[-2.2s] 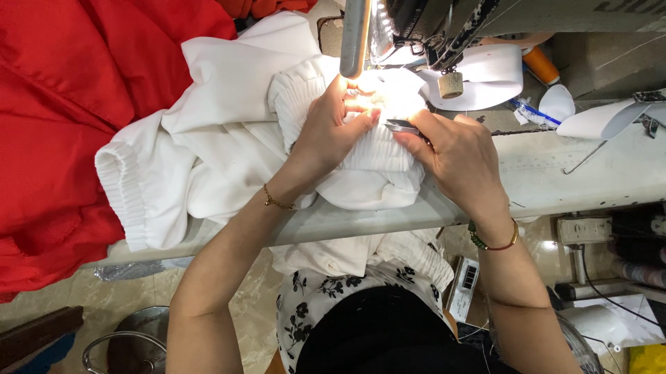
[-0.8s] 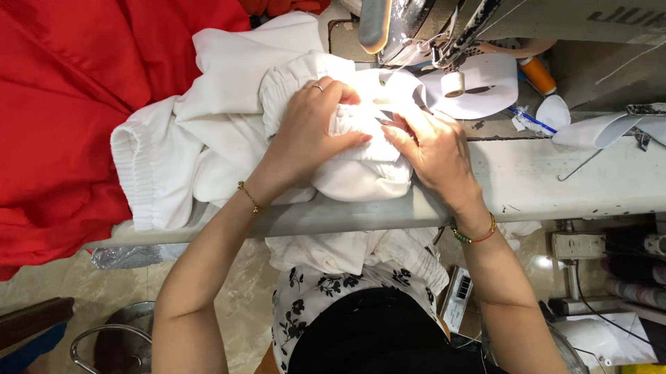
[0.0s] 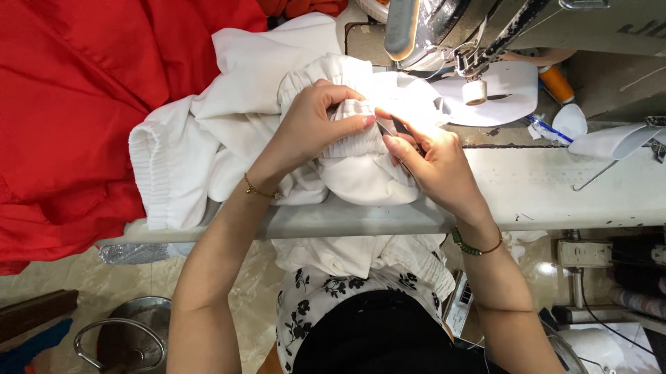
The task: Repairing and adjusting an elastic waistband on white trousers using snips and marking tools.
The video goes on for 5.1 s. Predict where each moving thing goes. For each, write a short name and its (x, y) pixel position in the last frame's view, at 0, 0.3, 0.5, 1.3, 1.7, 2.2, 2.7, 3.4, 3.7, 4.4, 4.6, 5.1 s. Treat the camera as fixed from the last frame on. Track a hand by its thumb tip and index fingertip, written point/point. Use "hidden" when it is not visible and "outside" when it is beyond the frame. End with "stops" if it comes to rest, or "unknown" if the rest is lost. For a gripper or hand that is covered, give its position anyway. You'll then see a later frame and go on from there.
black thread snips: (402, 135) (420, 157) (410, 187) (397, 141) (398, 140) (400, 141) (400, 139) (409, 135) (415, 144) stops
left hand: (368, 123)/(365, 112) (370, 124)/(365, 111) (374, 125)/(364, 115) (360, 115)/(361, 118) (363, 115)/(362, 117) (363, 116)/(361, 118) (365, 117)/(365, 118) (370, 123)/(366, 128) (379, 135)/(369, 124) (374, 121)/(373, 124) (375, 121)/(373, 125) (376, 138)/(371, 128)
right hand: (389, 142)/(382, 111) (406, 155)/(408, 153) (407, 179)/(400, 170) (391, 147)/(375, 116) (393, 146)/(379, 114) (395, 146)/(380, 117) (396, 143)/(381, 117) (401, 131)/(382, 134) (411, 135)/(397, 122) (406, 142)/(391, 119) stops

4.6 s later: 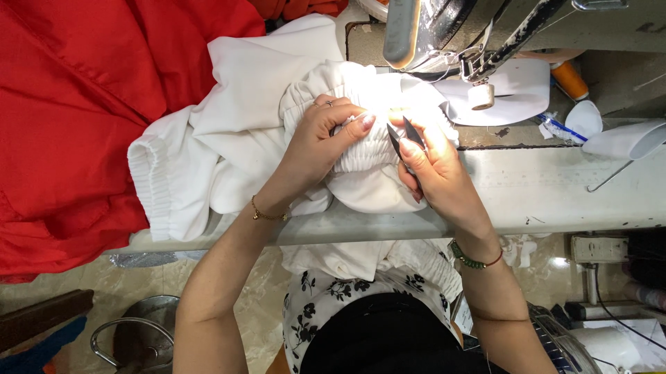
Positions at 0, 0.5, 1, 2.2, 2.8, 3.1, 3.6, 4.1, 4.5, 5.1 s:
black thread snips: (411, 146) (410, 147) (405, 143) (404, 145) (408, 143) (432, 160) (405, 140) (423, 139) (408, 142) (446, 136)
left hand: (371, 124)/(371, 127) (373, 142)/(368, 131) (373, 137)/(370, 126) (372, 140)/(372, 124) (374, 141)/(372, 125) stops
right hand: (406, 145)/(390, 125) (407, 146)/(389, 126) (398, 145)/(381, 119) (400, 146)/(382, 124) (404, 143)/(385, 125) (403, 159)/(400, 140) (389, 134)/(399, 135) (390, 132)/(400, 131) (390, 133)/(401, 135) (422, 127)/(425, 137)

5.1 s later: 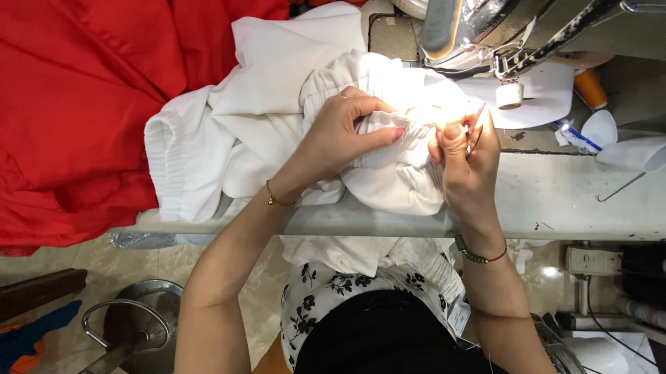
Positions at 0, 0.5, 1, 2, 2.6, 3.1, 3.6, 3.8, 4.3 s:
black thread snips: (467, 135) (452, 136) (437, 145) (432, 142) (438, 144) (429, 147) (427, 144) (427, 145) (440, 146)
left hand: (397, 138)/(396, 122) (391, 114)/(390, 111) (391, 117)/(389, 114) (396, 124)/(390, 116) (400, 137)/(390, 124) stops
right hand: (444, 124)/(445, 134) (435, 133)/(430, 127) (425, 145)/(417, 120) (420, 146)/(409, 124) (430, 141)/(415, 143) (429, 148)/(418, 118) (420, 150)/(407, 116) (422, 149)/(407, 118) (433, 146)/(418, 121)

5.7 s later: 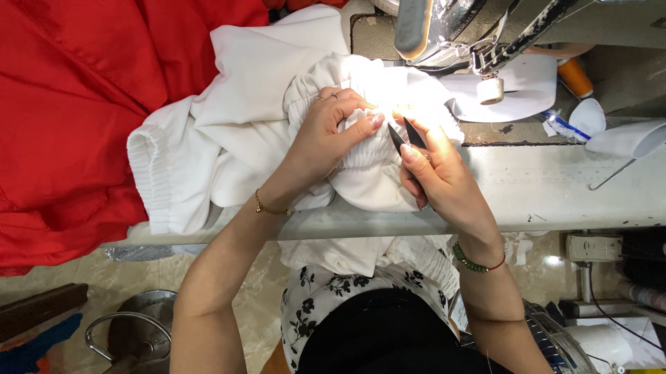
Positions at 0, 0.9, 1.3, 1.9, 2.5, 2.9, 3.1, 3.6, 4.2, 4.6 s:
black thread snips: (412, 144) (413, 144) (429, 134) (433, 154) (414, 132) (413, 133) (416, 132) (435, 136) (412, 147) (413, 146)
left hand: (379, 122)/(377, 120) (385, 140)/(377, 125) (388, 143)/(379, 132) (379, 122)/(378, 123) (378, 120)/(378, 121) (377, 121)/(378, 120) (377, 120)/(377, 121) (391, 135)/(381, 121) (376, 118)/(375, 121) (376, 119)/(373, 124)
right hand: (407, 149)/(396, 121) (408, 145)/(393, 125) (420, 135)/(404, 146) (417, 163)/(420, 142) (402, 141)/(410, 119) (399, 141)/(407, 124) (404, 137)/(408, 124) (441, 131)/(420, 141) (402, 153)/(396, 120) (402, 151)/(396, 120)

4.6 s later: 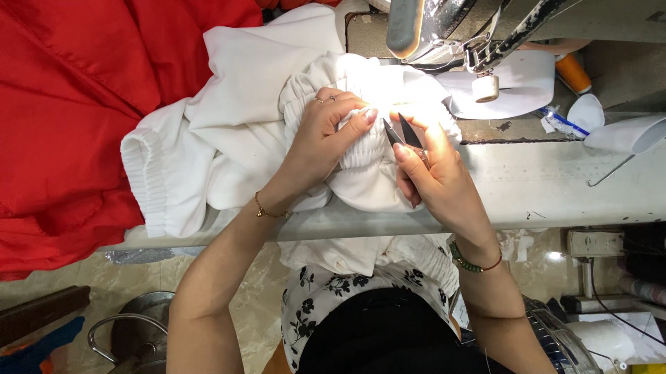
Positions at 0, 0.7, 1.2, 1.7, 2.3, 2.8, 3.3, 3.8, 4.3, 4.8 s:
black thread snips: (409, 143) (409, 144) (409, 144) (410, 143) (408, 144) (408, 145) (408, 144) (410, 144) (432, 157) (410, 132)
right hand: (398, 149)/(392, 118) (399, 149)/(393, 116) (399, 147)/(392, 120) (400, 147)/(392, 121) (399, 149)/(392, 120) (399, 147)/(392, 119) (400, 146)/(391, 118) (404, 144)/(395, 120) (403, 149)/(411, 136) (391, 125)/(404, 125)

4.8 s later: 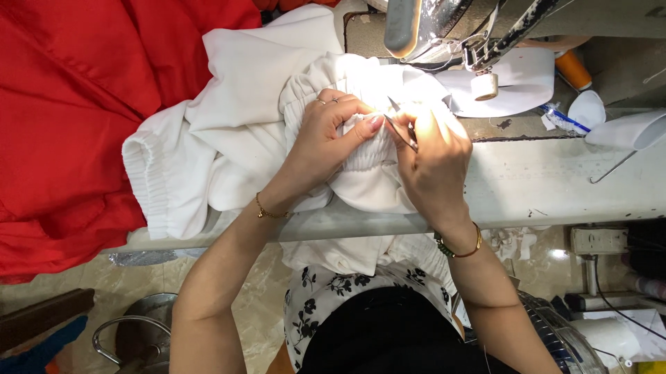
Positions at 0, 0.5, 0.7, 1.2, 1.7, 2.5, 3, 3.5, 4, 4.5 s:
black thread snips: (409, 131) (447, 126) (438, 146) (413, 129) (412, 127) (427, 132) (437, 146) (412, 142) (411, 137) (417, 140)
right hand: (390, 124)/(403, 124) (422, 133)/(420, 132) (412, 152)/(426, 136) (396, 144)/(414, 126) (398, 140)/(414, 125) (421, 130)/(421, 138) (442, 145)/(422, 167) (398, 151)/(418, 140) (397, 142)/(411, 135) (403, 143)/(411, 143)

